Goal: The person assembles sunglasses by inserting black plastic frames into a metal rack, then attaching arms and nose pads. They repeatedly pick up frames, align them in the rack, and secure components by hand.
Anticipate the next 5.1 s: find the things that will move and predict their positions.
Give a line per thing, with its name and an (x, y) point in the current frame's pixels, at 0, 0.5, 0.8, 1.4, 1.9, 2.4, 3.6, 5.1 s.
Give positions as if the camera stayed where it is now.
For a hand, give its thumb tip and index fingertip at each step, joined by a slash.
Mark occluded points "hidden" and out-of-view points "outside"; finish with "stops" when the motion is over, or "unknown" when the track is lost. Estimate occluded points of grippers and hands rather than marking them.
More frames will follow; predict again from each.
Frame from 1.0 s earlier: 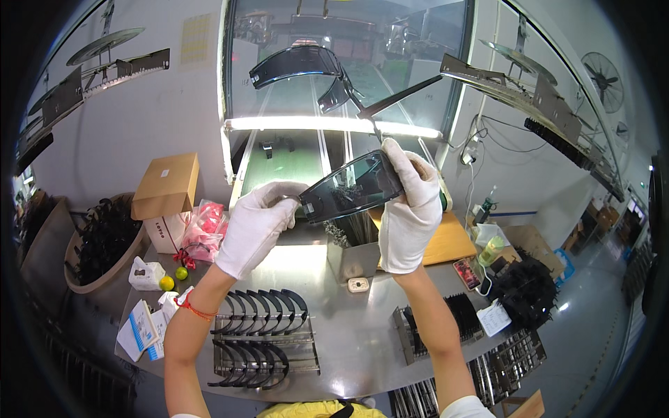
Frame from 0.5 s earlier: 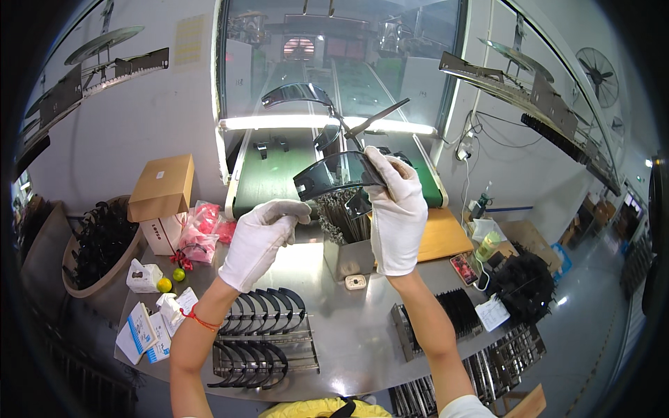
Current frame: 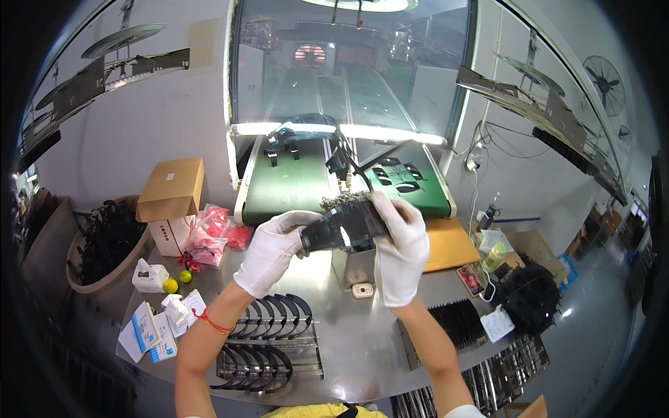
curved dark visor lens: (343, 227) (382, 301) (381, 309) (379, 318) (386, 285) (382, 288) (314, 369) (331, 372)
curved dark visor lens with attached plastic sprue: (303, 129) (349, 174) (348, 188) (338, 190) (307, 199) (290, 205) (208, 362) hidden
left hand: (313, 228)/(323, 219) (333, 235)/(346, 229) (349, 241)/(362, 235) (353, 239)/(365, 232) (299, 252)/(326, 250) (272, 271)/(297, 287) (239, 357)/(249, 357) (131, 253)/(126, 239)
right hand: (381, 228)/(378, 192) (395, 279)/(411, 261) (396, 284)/(408, 271) (389, 292)/(403, 277) (354, 325)/(332, 311) (341, 322)/(327, 318) (312, 367)/(316, 371) (328, 362)/(335, 365)

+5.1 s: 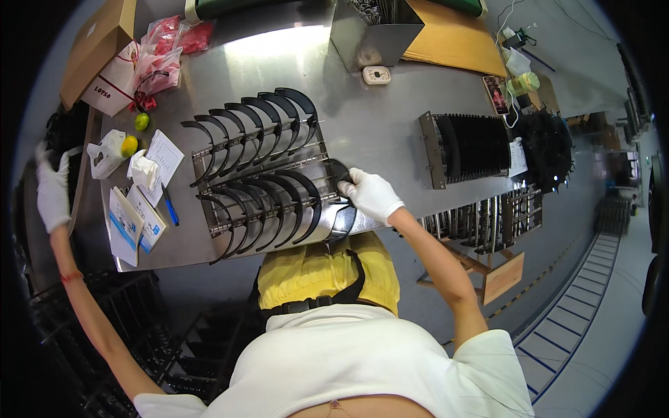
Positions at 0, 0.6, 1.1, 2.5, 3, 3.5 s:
curved dark visor lens: (346, 194) (327, 200) (328, 190) hidden hidden hidden
thin metal rod: hidden hidden hidden (190, 239) (209, 234) (254, 220)
left hand: (62, 165)/(51, 157) (343, 41)/(327, 18) (346, 14)/(343, 16) (173, 225)/(180, 223) (191, 223)/(200, 226) (205, 221)/(215, 227)
right hand: (342, 183)/(349, 183) (320, 183)/(324, 180) (324, 168)/(330, 165) (250, 206)/(232, 193) (248, 211)/(229, 196) (256, 214)/(234, 202)

